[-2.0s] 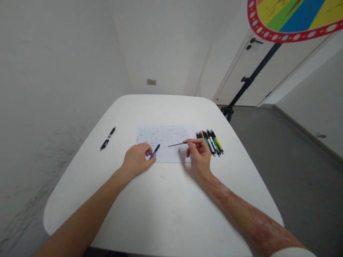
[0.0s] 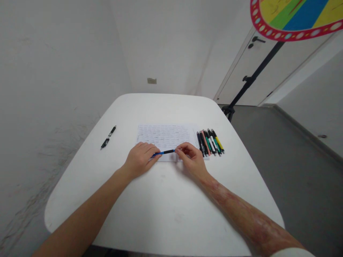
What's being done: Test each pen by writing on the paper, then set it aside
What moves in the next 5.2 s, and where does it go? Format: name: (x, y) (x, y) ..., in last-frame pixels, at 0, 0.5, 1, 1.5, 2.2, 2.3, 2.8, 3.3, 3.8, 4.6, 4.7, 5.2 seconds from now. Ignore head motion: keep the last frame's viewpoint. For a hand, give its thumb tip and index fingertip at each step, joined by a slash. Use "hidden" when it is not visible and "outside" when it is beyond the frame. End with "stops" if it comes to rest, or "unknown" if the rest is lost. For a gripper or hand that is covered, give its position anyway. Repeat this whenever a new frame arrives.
right hand: (175, 150)/(176, 151) (178, 150)/(176, 152) (178, 150)/(177, 152) (178, 150)/(177, 146) (181, 150)/(180, 150) (181, 149)/(180, 149) (179, 151)/(177, 149) (177, 152)/(176, 151) (178, 153)/(176, 152) (179, 151)/(178, 155) (178, 151)/(179, 156) (177, 152)/(182, 160)

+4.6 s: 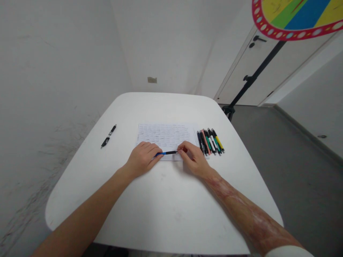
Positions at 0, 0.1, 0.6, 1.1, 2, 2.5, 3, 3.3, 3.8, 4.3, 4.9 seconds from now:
blue pen with black grip: (165, 153) (164, 153) (165, 154) (165, 154) (170, 152) (204, 130) (204, 133) (202, 134) (200, 134) (197, 137) (158, 146)
left hand: (163, 155)/(161, 154) (163, 155)/(161, 154) (164, 156)/(162, 155) (164, 156)/(163, 155) (161, 152)/(159, 149) (155, 150)/(153, 142) (155, 159)/(154, 140) (156, 159)/(156, 141) (154, 155)/(154, 138) (149, 159)/(150, 138) (143, 150)/(148, 139)
right hand: (179, 150)/(178, 154) (179, 150)/(180, 156) (178, 152)/(183, 160) (177, 153)/(183, 160) (172, 155)/(166, 149) (216, 114)/(208, 132) (218, 118)/(210, 135) (214, 119)/(207, 136) (212, 120)/(206, 136) (194, 121)/(198, 134) (149, 147)/(150, 147)

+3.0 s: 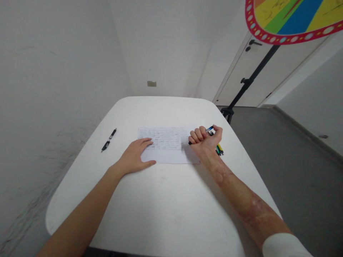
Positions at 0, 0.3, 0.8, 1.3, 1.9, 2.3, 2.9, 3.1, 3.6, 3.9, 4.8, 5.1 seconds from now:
blue pen with black grip: (203, 135) (201, 136) (197, 136) (195, 139) (156, 148) stops
left hand: (155, 161)/(154, 143) (156, 161)/(155, 144) (154, 158)/(153, 141) (149, 162)/(150, 141) (143, 152)/(148, 142) (142, 150)/(148, 143) stops
right hand: (216, 120)/(208, 137) (212, 121)/(206, 137) (210, 122)/(204, 138) (193, 123)/(197, 136) (149, 149)/(150, 150) (148, 150)/(151, 153) (147, 151)/(152, 154) (148, 150)/(152, 153) (149, 150)/(153, 153) stops

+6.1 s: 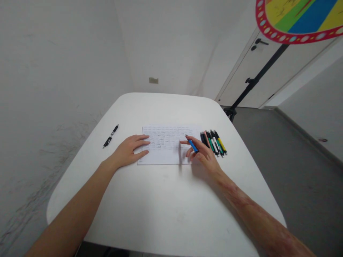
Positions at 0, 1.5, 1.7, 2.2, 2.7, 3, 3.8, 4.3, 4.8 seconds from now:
blue pen with black grip: (192, 145) (226, 141) stops
black and clear pen: (111, 136) (111, 136) (112, 136) (113, 134) (168, 149) (174, 149) (173, 153) (173, 151) (171, 152)
left hand: (148, 151)/(150, 145) (146, 148)/(148, 141) (129, 134)/(127, 131) (115, 133)/(113, 135) (165, 151)/(163, 150) (170, 152)/(167, 150) (168, 155)/(164, 158) (166, 153)/(163, 153) (168, 154)/(163, 151)
right hand: (192, 153)/(186, 137) (219, 142)/(219, 135) (219, 142)/(221, 135) (223, 140)/(226, 134) (189, 147)/(188, 148) (184, 146)/(188, 155) (186, 149)/(190, 157) (186, 149)/(190, 157) (185, 150)/(186, 156)

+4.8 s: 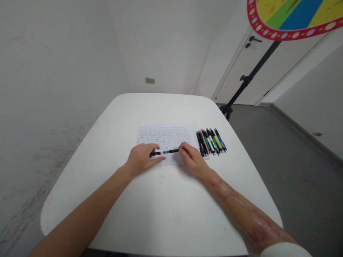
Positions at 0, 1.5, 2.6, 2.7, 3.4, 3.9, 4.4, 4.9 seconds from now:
black and clear pen: (166, 152) (161, 153) (157, 149) (155, 149) (155, 150) (156, 148) (152, 152) (161, 154)
small silver pen tip cone: hidden (176, 150) (174, 150) (173, 150) (170, 154) hidden hidden hidden
left hand: (163, 155)/(158, 152) (162, 155)/(159, 155) (159, 150)/(157, 150) (157, 149)/(155, 150) (167, 157)/(167, 157) (161, 153)/(159, 155) (154, 150)/(152, 149) (163, 155)/(162, 154)
right hand: (179, 150)/(181, 155) (177, 152)/(175, 152) (176, 153)/(174, 152) (175, 153)/(173, 152) (172, 158)/(168, 156) (173, 152)/(179, 157) (176, 151)/(178, 153) (175, 152)/(173, 151)

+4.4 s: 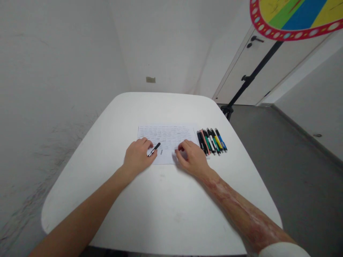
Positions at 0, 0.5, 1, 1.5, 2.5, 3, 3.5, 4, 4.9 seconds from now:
black and clear pen: (153, 151) (162, 153) (156, 151) (146, 155) (152, 158) stops
clear refill with black ink: hidden hidden (179, 144) (170, 153) (169, 154) (169, 154) (169, 154) (171, 154) (155, 153)
left hand: (154, 149)/(152, 149) (164, 155)/(163, 154) (157, 151)/(155, 151) (149, 148)/(144, 152) (148, 143)/(145, 144) (148, 143)/(146, 143) (159, 143)/(163, 140) (168, 144)/(169, 148) (154, 146)/(154, 148)
right hand: (177, 151)/(179, 153) (176, 152)/(174, 151) (191, 141)/(190, 144) (171, 160)/(172, 163) (187, 141)/(185, 144) (186, 143)/(184, 145) (177, 157)/(175, 158) (175, 156)/(175, 157) (178, 158)/(180, 160)

